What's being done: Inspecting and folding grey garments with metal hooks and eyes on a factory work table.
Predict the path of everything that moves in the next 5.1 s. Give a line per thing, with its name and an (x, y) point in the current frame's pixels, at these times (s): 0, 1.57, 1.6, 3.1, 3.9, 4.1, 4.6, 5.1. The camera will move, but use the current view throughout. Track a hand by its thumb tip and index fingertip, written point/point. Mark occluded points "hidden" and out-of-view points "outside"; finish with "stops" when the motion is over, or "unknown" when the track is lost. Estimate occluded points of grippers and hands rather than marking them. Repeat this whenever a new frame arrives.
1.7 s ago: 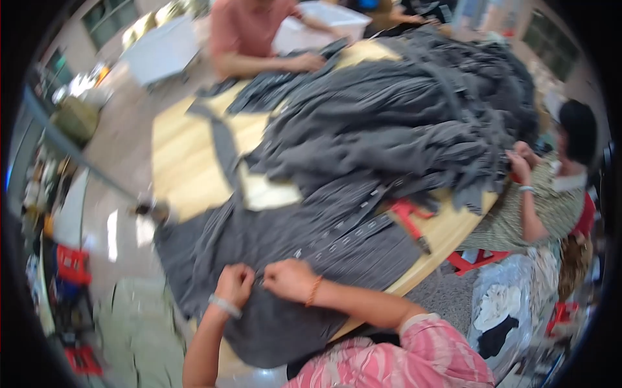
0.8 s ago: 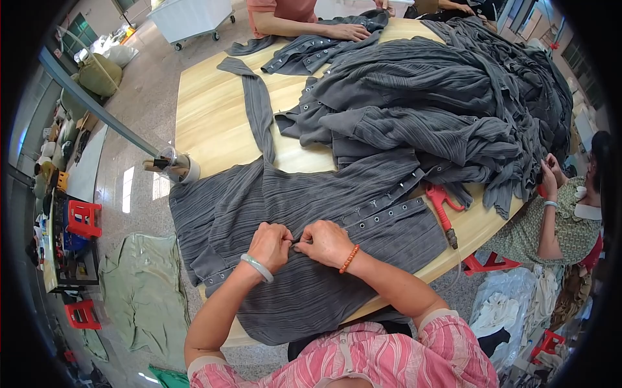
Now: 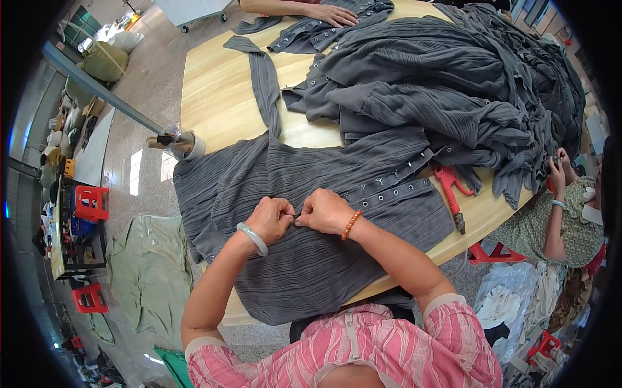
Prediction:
grey ribbed hook-and-eye top: (316, 206) (327, 204) (326, 204) (329, 218) (336, 212) (337, 213) (337, 214) (342, 210)
left hand: (288, 217)/(289, 216) (320, 206)/(320, 198) (321, 207)/(321, 200) (328, 200)/(325, 202) (357, 199)/(355, 196) (354, 198)/(354, 197) (354, 197)/(354, 197) (363, 191)/(360, 187)
right hand: (299, 224)/(307, 220) (333, 221)/(338, 217) (333, 220)/(337, 216) (338, 208)/(343, 207) (366, 205)/(370, 202) (364, 203)/(369, 200) (362, 204)/(369, 202) (381, 208)/(385, 204)

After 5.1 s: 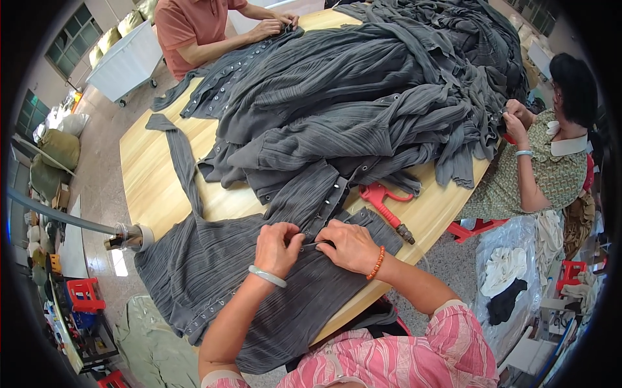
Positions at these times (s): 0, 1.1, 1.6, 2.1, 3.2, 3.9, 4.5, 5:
grey ribbed hook-and-eye top: (282, 260) (288, 253) (285, 256) (288, 251) (289, 251) (296, 247) (289, 247) (289, 240)
left hand: (297, 235)/(294, 232) (299, 231)/(297, 234) (314, 226)/(312, 216) (311, 221)/(311, 220) (328, 214)/(325, 213) (338, 202)/(338, 199) (337, 203)/(337, 198) (339, 205)/(338, 204)
right hand: (318, 247)/(323, 241) (319, 237)/(325, 234) (330, 233)/(333, 229) (323, 225)/(329, 222) (343, 219)/(348, 215) (350, 207)/(353, 204) stops

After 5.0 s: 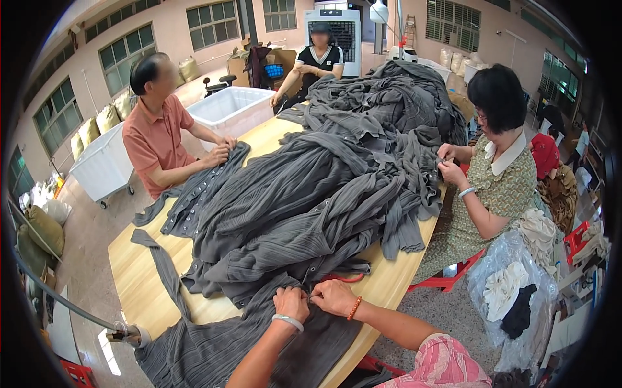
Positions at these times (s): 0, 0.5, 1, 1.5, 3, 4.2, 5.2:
grey ribbed hook-and-eye top: (267, 335) (266, 331) (266, 334) (268, 342) (255, 370) (251, 365) (243, 369)
left hand: (305, 299)/(304, 299) (304, 301)/(304, 300) (304, 304)/(305, 304) (301, 298)/(300, 299) outside (192, 343)/(181, 333) (186, 367)/(176, 354)
right hand: (312, 300)/(314, 297) (311, 302)/(313, 297) (310, 305)/(313, 300) (314, 304)/(319, 301) (330, 328)/(318, 312) (264, 290)/(262, 278) (148, 193)/(143, 192)

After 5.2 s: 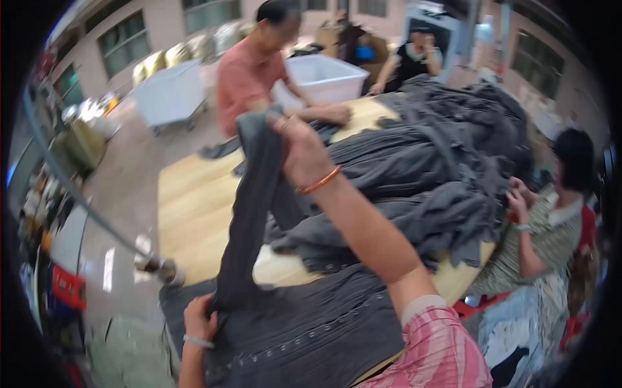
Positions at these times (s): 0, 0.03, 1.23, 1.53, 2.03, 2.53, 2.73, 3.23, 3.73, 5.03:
grey ribbed hook-and-eye top: (301, 335) (303, 332) (309, 331) (314, 327) (315, 330) (304, 335) (298, 338) (299, 339) (307, 325) (309, 344)
left hand: (217, 313)/(213, 297) (210, 317)/(209, 303) (253, 361)/(247, 349) (249, 365)/(244, 352) outside outside outside (236, 375)/(239, 376) (240, 365)/(240, 365) outside/(256, 377)
right hand: (273, 116)/(264, 112) (276, 122)/(274, 113) (342, 323)/(320, 320) (350, 309)/(339, 295) (419, 331)/(420, 326) (409, 348)/(404, 340) (409, 347)/(405, 344) (406, 304)/(408, 301) (396, 373)/(396, 364) (472, 293)/(468, 298)

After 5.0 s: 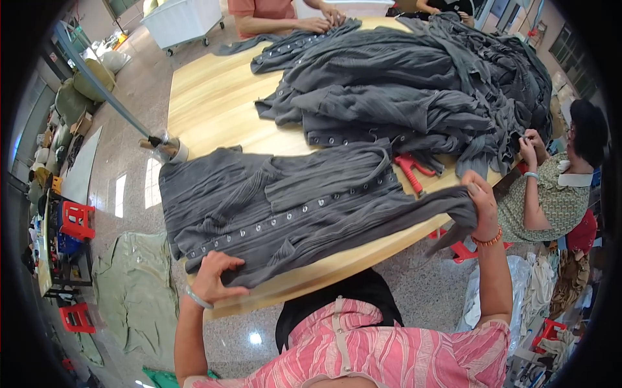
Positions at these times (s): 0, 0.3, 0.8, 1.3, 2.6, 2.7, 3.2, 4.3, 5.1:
grey ribbed hook-and-eye top: (296, 213) (313, 204) (311, 208) (317, 198) (274, 217) (270, 219) (289, 209) (346, 186) (350, 187)
left hand: (248, 293)/(240, 265) (221, 260)/(225, 259) (315, 252)/(315, 233) (337, 219)/(344, 203) (223, 275)/(216, 265) (220, 273)/(216, 266) (217, 275)/(210, 269) (326, 224)/(288, 194) (328, 193)/(323, 183)
right hand: (469, 184)/(465, 192) (429, 154)/(428, 157) (401, 163)/(395, 152) (406, 162)/(408, 153) (274, 267)/(258, 245) (240, 280)/(211, 254) (210, 254)/(200, 245) (375, 184)/(382, 157) (370, 187)/(370, 169)

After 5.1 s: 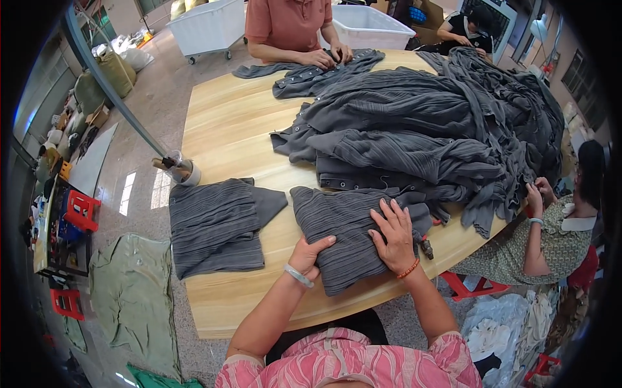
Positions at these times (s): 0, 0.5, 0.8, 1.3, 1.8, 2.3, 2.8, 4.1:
grey ribbed hook-and-eye top: (355, 233) (342, 235) (271, 213) (212, 220) (215, 222) (219, 213) stops
grey ribbed hook-and-eye top: (400, 153) (400, 153) (400, 153) (400, 153) (400, 153) (400, 153) (407, 154) (409, 210)
left hand: (332, 237)/(329, 225) (318, 239)/(315, 219) (225, 225)/(227, 208) (178, 231)/(178, 218) (194, 218)/(175, 197) (194, 209)/(183, 192) (344, 166)/(354, 143) (229, 220)/(254, 222)
right hand: (374, 234)/(376, 216) (323, 276)/(319, 259) (278, 238)/(272, 221) (237, 233)/(233, 214) (237, 224)/(229, 206) (390, 157)/(390, 146) (440, 162)/(438, 152) (481, 174)/(481, 154)

